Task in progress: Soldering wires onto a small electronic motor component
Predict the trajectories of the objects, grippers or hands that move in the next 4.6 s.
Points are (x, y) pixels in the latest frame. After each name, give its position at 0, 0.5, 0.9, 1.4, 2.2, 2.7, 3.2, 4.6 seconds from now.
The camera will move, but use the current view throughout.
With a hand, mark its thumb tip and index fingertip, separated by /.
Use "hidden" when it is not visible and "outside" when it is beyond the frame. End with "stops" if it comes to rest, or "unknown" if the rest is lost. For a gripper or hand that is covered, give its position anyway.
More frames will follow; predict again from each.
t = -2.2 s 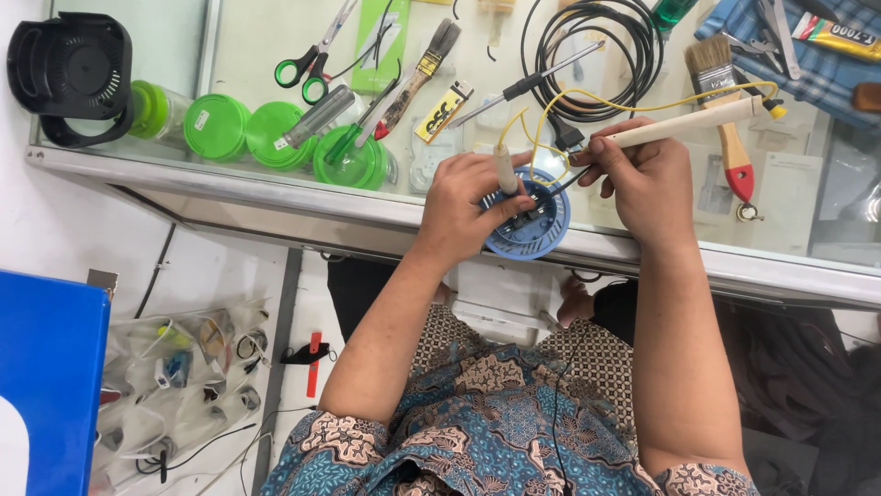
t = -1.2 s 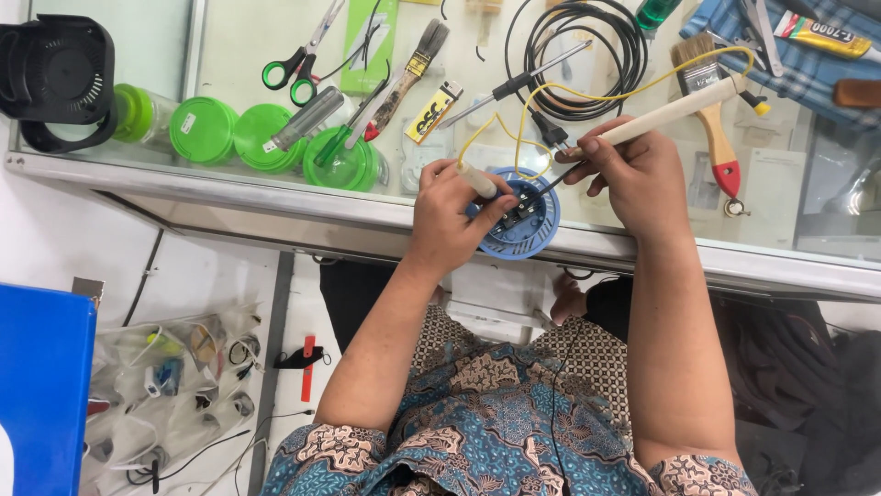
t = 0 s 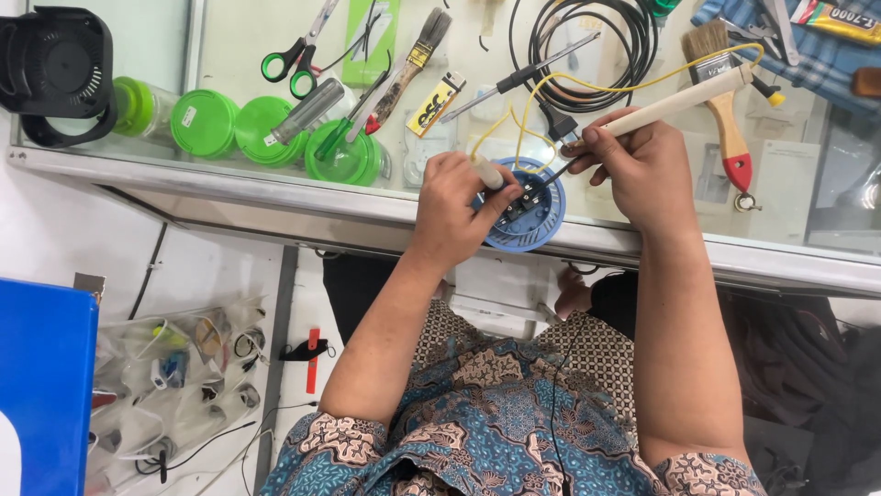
short tester probe with indicator light and blue tip: (489, 174) (493, 178) (490, 180) (503, 193) (501, 190) (522, 179) (528, 184) (489, 189)
left hand: (520, 187)/(513, 183) (520, 188)/(514, 185) (520, 189)/(516, 187) (534, 207)/(524, 202) (532, 205)/(522, 199) (553, 195)/(545, 188) (553, 192)/(543, 187) (519, 210)/(508, 208)

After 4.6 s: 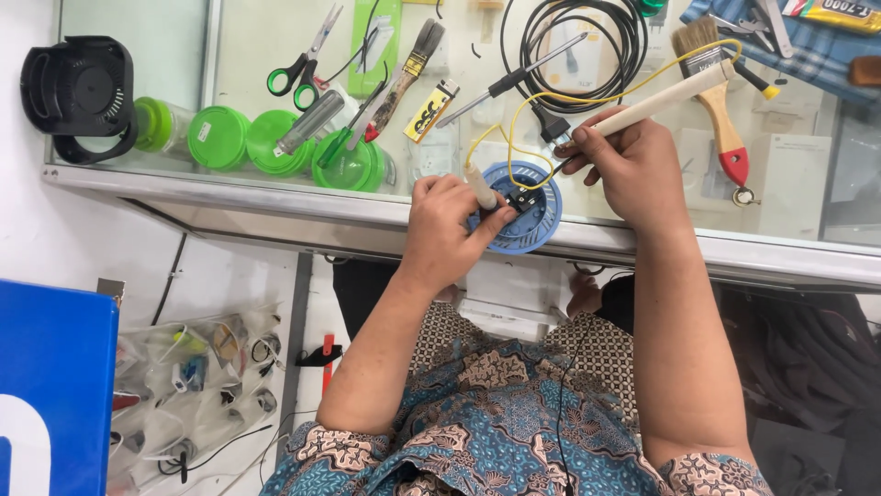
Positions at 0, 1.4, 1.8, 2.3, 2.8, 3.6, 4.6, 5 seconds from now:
short tester probe with indicator light and blue tip: (482, 190) (490, 205) (485, 193) (494, 196) (493, 195) (476, 185) (488, 174) (491, 172)
left hand: (512, 209)/(502, 208) (514, 214)/(504, 211) (515, 213)/(504, 210) (514, 212)/(503, 215) (515, 211)/(506, 213) (507, 202)/(499, 201) (519, 195)/(511, 192) (520, 195)/(512, 192)

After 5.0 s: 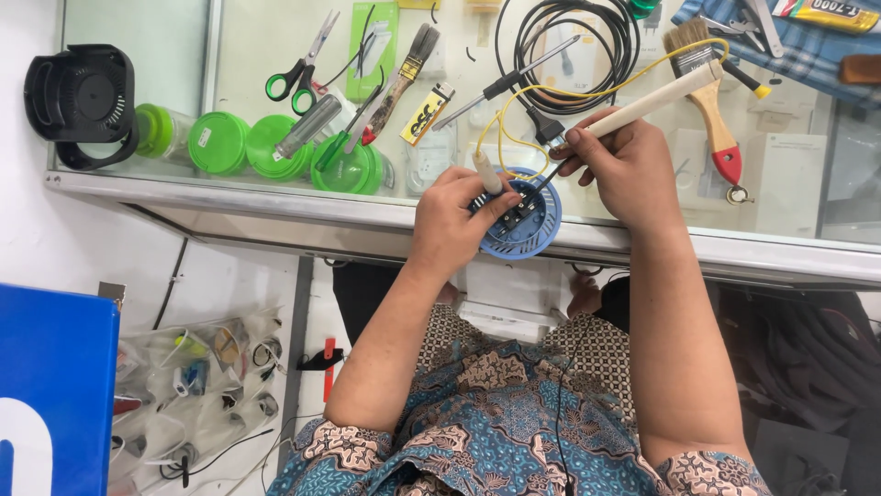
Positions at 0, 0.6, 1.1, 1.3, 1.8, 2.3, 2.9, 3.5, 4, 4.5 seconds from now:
long white tester probe with yellow wire: (647, 103) (647, 103) (647, 103) (660, 102) (704, 201) (799, 210) (758, 147) (745, 173) stops
short tester probe with indicator light and blue tip: (487, 174) (507, 163) (502, 162) (470, 159) (514, 208) hidden hidden hidden hidden hidden
left hand: (516, 196)/(509, 193) (533, 185)/(524, 180) (531, 183)/(524, 180) (516, 175)/(514, 166) (529, 237)/(517, 232) (567, 343)/(558, 343) (511, 293)/(509, 300) (506, 293)/(505, 300) (502, 303)/(504, 294) (507, 332)/(515, 328)
right hand: (567, 131)/(572, 136) (570, 129)/(571, 137) (569, 130)/(573, 137) (584, 121)/(578, 131) (620, 203)/(589, 187) (763, 220)/(769, 201) (777, 171)/(809, 108) (845, 199)/(856, 169) (619, 158)/(616, 163) (635, 156)/(626, 160)

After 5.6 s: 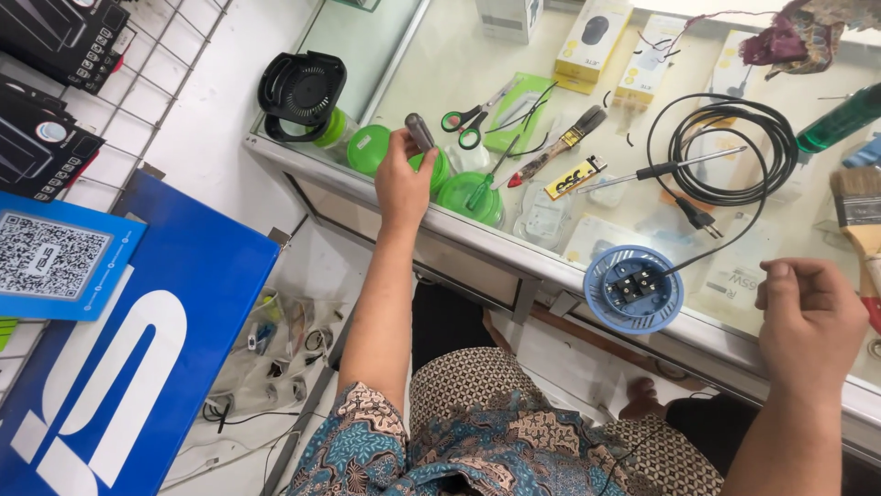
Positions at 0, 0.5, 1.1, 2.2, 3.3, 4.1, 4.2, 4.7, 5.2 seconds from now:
long white tester probe with yellow wire: outside outside outside (814, 307) (851, 168) (822, 185) (818, 189) (839, 211) (844, 210)
short tester probe with indicator light and blue tip: hidden hidden hidden (749, 282) (553, 272) (554, 281) (554, 281) (555, 244) (619, 246)
left hand: (436, 152)/(418, 139) (497, 204)/(486, 184) (488, 214)/(478, 188) (717, 285)/(748, 269) (587, 243)/(598, 246) (590, 248)/(597, 252) (591, 249)/(598, 252) (606, 256)/(611, 251) (649, 260)/(644, 259)
right hand: (783, 265)/(770, 268) (849, 295)/(834, 294) outside (745, 310)/(754, 286) (772, 204)/(774, 203) (737, 212)/(741, 217) (732, 214)/(737, 218) (746, 216)/(747, 225) (750, 219)/(750, 224)

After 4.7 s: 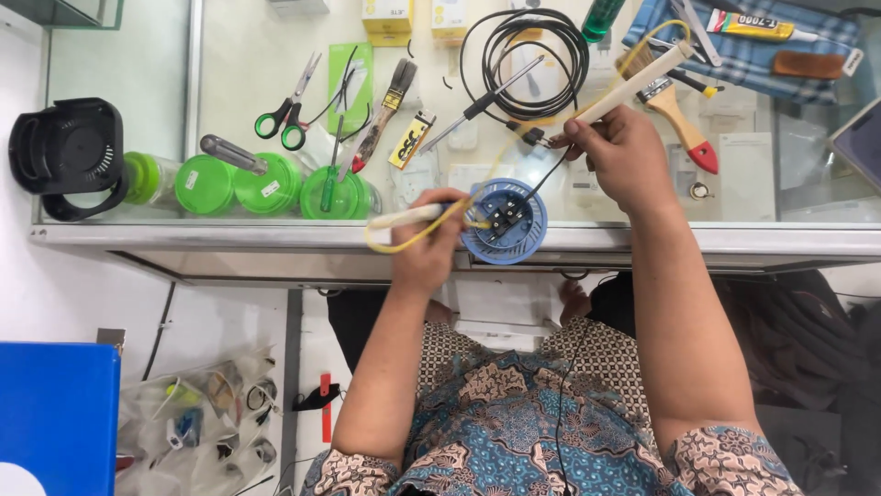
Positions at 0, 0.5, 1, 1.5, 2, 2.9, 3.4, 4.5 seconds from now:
short tester probe with indicator light and blue tip: (413, 215) (473, 191) (473, 191) (471, 197) (484, 192) (480, 197) (487, 202) (489, 198)
left hand: (462, 207)/(466, 200) (503, 194)/(499, 194) (504, 192)/(504, 194) (500, 205)/(500, 207) (512, 198)/(507, 200) (501, 210)/(493, 216) (514, 213)/(510, 218) (515, 210)/(514, 216)

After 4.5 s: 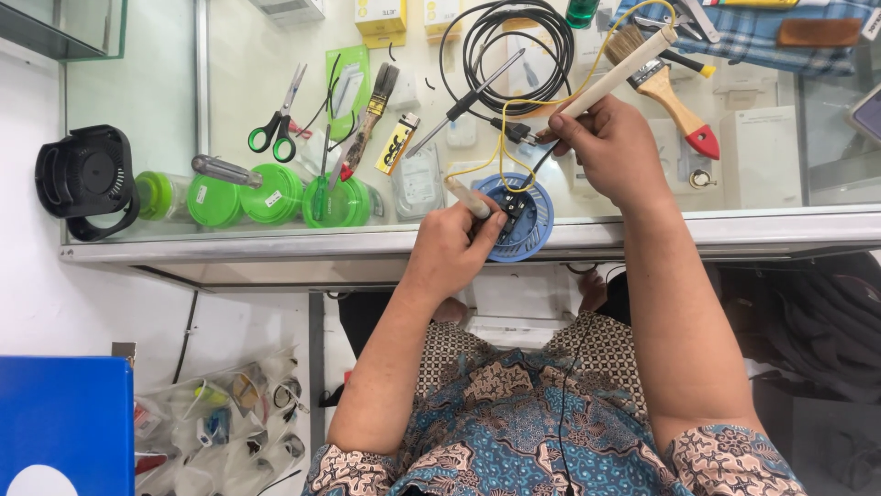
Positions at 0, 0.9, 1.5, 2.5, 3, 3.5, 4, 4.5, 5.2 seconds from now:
short tester probe with indicator light and blue tip: (471, 200) (469, 207) (475, 213) (448, 215) (436, 228) (450, 227) (451, 217) (465, 218) (467, 216)
left hand: (498, 211)/(498, 217) (498, 223)/(495, 216) (502, 228)/(486, 245) (482, 239)/(484, 221) (420, 229)/(468, 206) (490, 227)/(468, 225) (492, 230)/(481, 217) (500, 231)/(495, 229) (500, 227)/(493, 225)

